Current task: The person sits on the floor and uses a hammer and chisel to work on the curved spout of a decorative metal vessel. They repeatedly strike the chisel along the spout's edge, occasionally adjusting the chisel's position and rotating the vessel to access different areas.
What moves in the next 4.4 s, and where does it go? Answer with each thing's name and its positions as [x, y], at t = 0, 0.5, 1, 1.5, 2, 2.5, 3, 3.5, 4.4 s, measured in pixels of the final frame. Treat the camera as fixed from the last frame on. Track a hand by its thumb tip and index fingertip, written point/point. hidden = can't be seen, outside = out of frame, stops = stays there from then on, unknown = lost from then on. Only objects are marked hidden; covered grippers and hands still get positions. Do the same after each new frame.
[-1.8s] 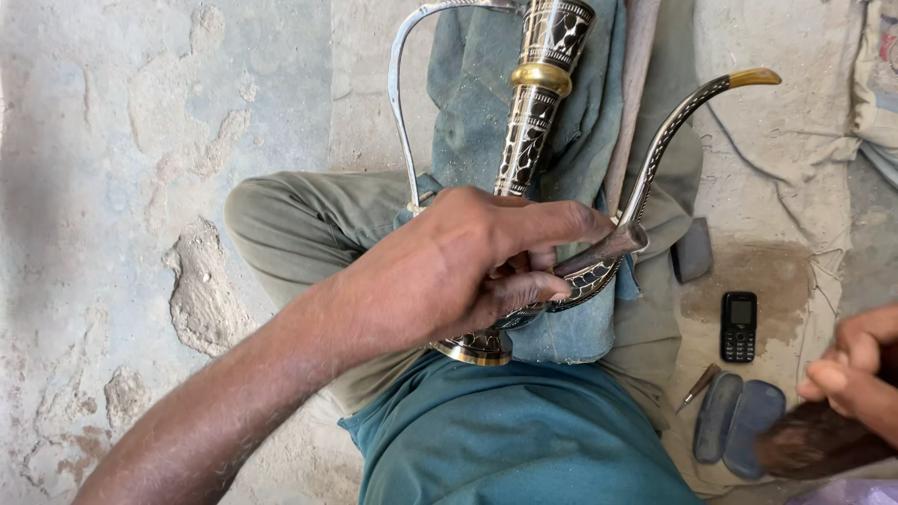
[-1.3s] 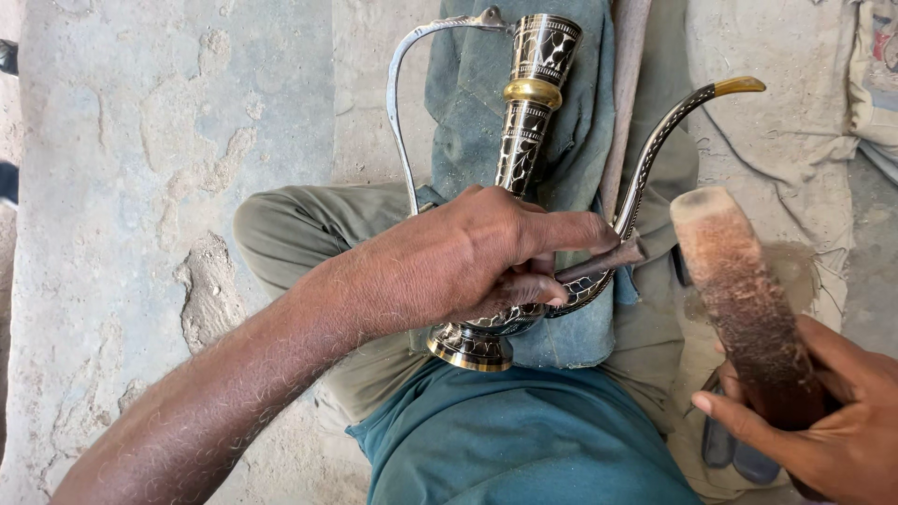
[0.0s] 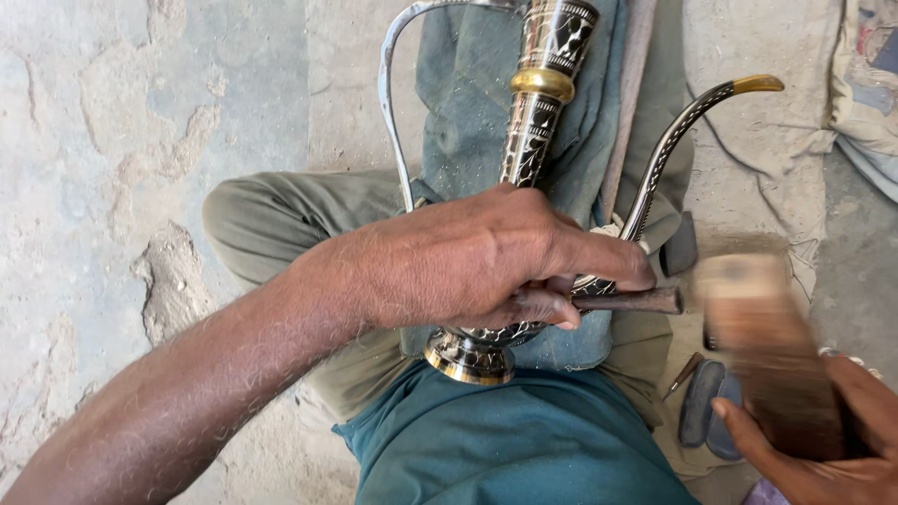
engraved metal ewer with curved spout: [514, 205] [516, 212] [527, 211] [526, 213] [522, 218] [519, 218] [515, 219] [519, 213] [479, 233]
small steel chisel: [617, 302] [580, 282] [560, 261] [576, 271] [582, 284] [588, 291] [591, 302] [592, 306] [529, 289]
wooden stick mallet: [769, 358] [778, 305] [788, 261] [746, 263] [761, 274] [778, 297] [825, 281] [764, 324] [870, 304]
left hand: [575, 329]/[648, 283] [571, 323]/[587, 269] [565, 305]/[557, 232] [565, 310]/[577, 247] [569, 315]/[591, 253] [571, 323]/[601, 260] [565, 328]/[605, 275] [562, 335]/[602, 284] [519, 341]/[533, 258]
right hand: [781, 391]/[766, 382] [723, 347]/[734, 299] [813, 340]/[846, 267] [792, 340]/[807, 285] [767, 361]/[780, 319] [782, 360]/[791, 324] [777, 366]/[792, 347] [791, 374]/[809, 334] [768, 320]/[803, 294]

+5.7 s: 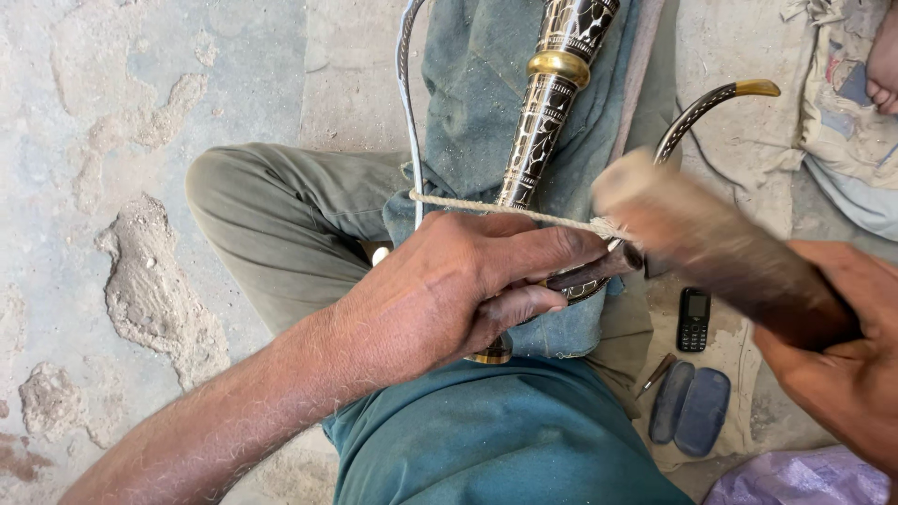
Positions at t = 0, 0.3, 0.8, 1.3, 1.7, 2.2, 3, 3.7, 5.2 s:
engraved metal ewer with curved spout: [515, 202] [507, 203] [498, 201] [490, 202] [490, 199] [492, 199] [522, 197] [522, 199] [501, 174]
small steel chisel: [589, 272] [581, 273] [583, 270] [572, 264] [569, 264] [574, 266] [613, 264] [617, 264] [604, 366]
wooden stick mallet: [730, 252] [844, 257] [724, 247] [801, 230] [859, 292] [813, 327] [830, 315] [786, 267] [608, 228]
left hand: [561, 307]/[601, 241] [558, 313]/[602, 244] [555, 313]/[606, 244] [553, 304]/[602, 228] [552, 299]/[587, 235] [541, 306]/[585, 243] [594, 297]/[629, 240] [587, 303]/[627, 246] [566, 352]/[593, 329]
right hand: [766, 315]/[771, 278] [743, 305]/[756, 278] [743, 307]/[751, 275] [750, 318]/[773, 281] [799, 324]/[799, 288] [773, 304]/[797, 292] [755, 320]/[794, 299] [797, 341]/[822, 310] [595, 240]/[600, 209]

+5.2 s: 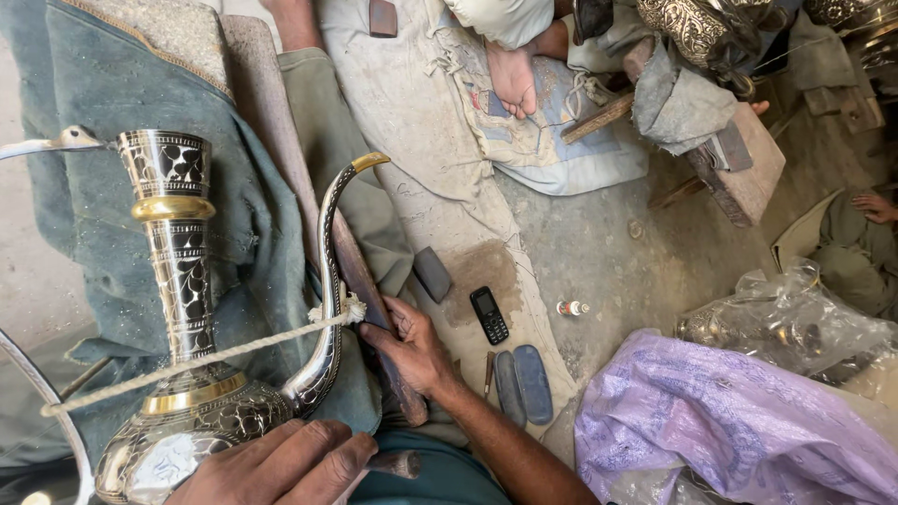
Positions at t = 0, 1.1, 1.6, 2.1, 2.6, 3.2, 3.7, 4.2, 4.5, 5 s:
engraved metal ewer with curved spout: [194, 344] [196, 351] [196, 351] [192, 352] [204, 336] [198, 332] [194, 329] [197, 324] stops
small steel chisel: [387, 463] [391, 449] [394, 447] [391, 445] [397, 432] [396, 428] [387, 425] [394, 418] stops
wooden stick mallet: [373, 311] [372, 306] [373, 307] [371, 306] [388, 295] [387, 297] [385, 295] stops
left hand: [348, 472]/[362, 435] [335, 469]/[354, 430] [335, 471]/[356, 430] [328, 475]/[356, 425] [364, 432]/[373, 406] [358, 419]/[361, 405] [350, 405]/[351, 398] [307, 370]/[311, 379] [308, 337]/[310, 352] [289, 326]/[287, 347]
right hand: [365, 329]/[362, 297] [366, 328]/[367, 298] [367, 328]/[367, 299] [366, 328]/[365, 300] [375, 321]/[373, 289] [380, 316]/[378, 286] [379, 314]/[375, 287] stops

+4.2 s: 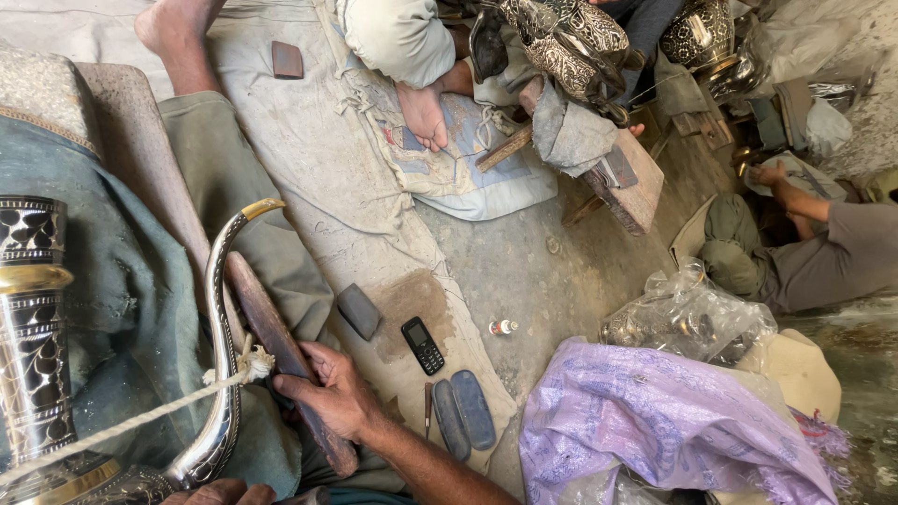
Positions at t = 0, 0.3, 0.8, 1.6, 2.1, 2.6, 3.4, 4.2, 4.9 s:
engraved metal ewer with curved spout: [45, 428] [37, 430] [34, 429] [24, 439] [105, 423] [105, 423] [85, 442] stops
small steel chisel: [306, 498] [302, 500] [298, 498] outside outside outside outside outside outside
wooden stick mallet: [286, 361] [283, 363] [281, 362] [281, 362] [328, 398] [324, 372] [404, 389] [461, 273] [440, 308]
left hand: [196, 461]/[201, 471] [190, 425]/[192, 443] [160, 419]/[155, 446] [233, 463]/[245, 468] outside outside outside outside outside
right hand: [277, 383]/[274, 352] [273, 385]/[271, 354] [273, 386]/[268, 357] [278, 383]/[274, 353] [297, 382]/[291, 364] [320, 374]/[309, 360] [394, 391]/[385, 359] [455, 336]/[450, 315] [461, 337]/[463, 329]

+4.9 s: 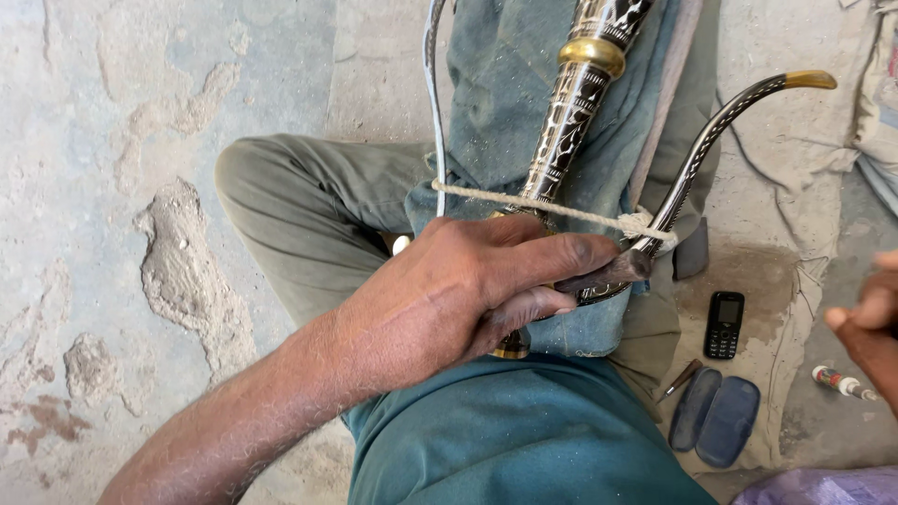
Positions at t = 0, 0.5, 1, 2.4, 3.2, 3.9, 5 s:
engraved metal ewer with curved spout: [536, 196] [543, 193] [541, 197] [554, 185] [536, 182] stops
small steel chisel: [598, 276] [608, 289] [603, 303] [596, 205] [603, 222] [617, 243] [611, 240]
wooden stick mallet: [835, 281] [790, 297] [854, 317] [876, 296] [841, 329] [897, 257] [841, 237]
left hand: [571, 308]/[611, 241] [571, 321]/[625, 258] [564, 325]/[617, 277] [564, 253]/[610, 177] [581, 269]/[627, 193] [582, 283]/[638, 216] [585, 281]/[642, 205]
right hand: [818, 326]/[826, 320] [817, 355]/[830, 338] [822, 374]/[836, 365] [777, 302]/[842, 268] [782, 340]/[820, 297] [796, 302]/[803, 267] [817, 316]/[825, 298]

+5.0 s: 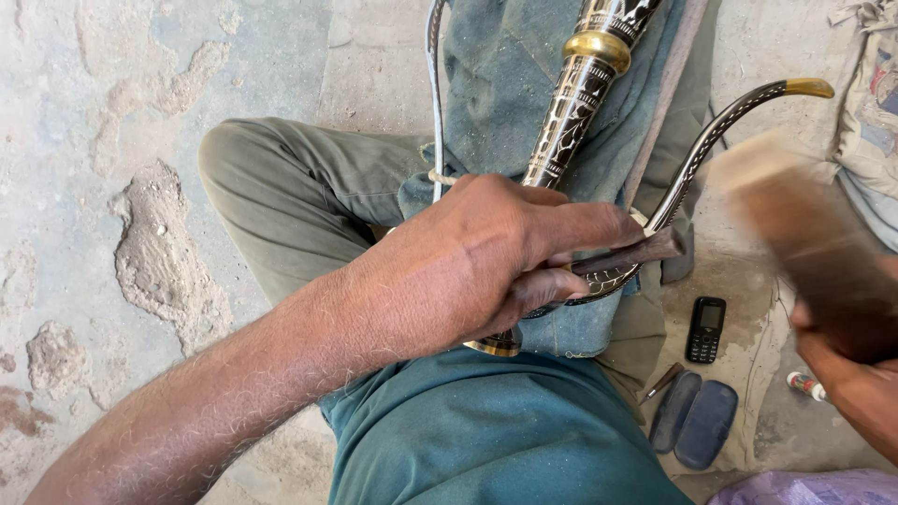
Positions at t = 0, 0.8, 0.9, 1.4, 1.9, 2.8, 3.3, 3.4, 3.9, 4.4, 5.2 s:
engraved metal ewer with curved spout: [536, 194] [541, 192] [541, 189] [535, 189] [534, 192] [528, 194] [521, 195] [526, 194] [517, 200] [514, 198] [540, 200]
small steel chisel: [620, 255] [620, 243] [616, 234] [623, 242] [612, 227] [617, 241] [610, 243] [615, 241] [609, 248] [609, 255] [481, 196]
wooden stick mallet: [814, 252] [882, 274] [860, 341] [869, 325] [853, 338] [865, 310] [815, 228] [880, 301] [891, 292] outside [803, 296]
left hand: [592, 295]/[653, 222] [618, 282]/[656, 217] [584, 282]/[618, 212] [595, 290]/[651, 214] [587, 280]/[628, 214] [593, 281]/[644, 199] [597, 287]/[649, 201] [589, 289]/[642, 208] [595, 294]/[651, 207] [589, 296]/[637, 215] [503, 241]/[502, 197]
right hand: [789, 327]/[798, 310] [797, 314]/[820, 297] [809, 304]/[846, 288] [801, 316]/[817, 301] [793, 325]/[808, 298] [787, 317]/[820, 262] [787, 312]/[794, 277] [794, 313]/[820, 266] [814, 318]/[846, 304] [833, 335]/[837, 333] [692, 356]/[725, 308]

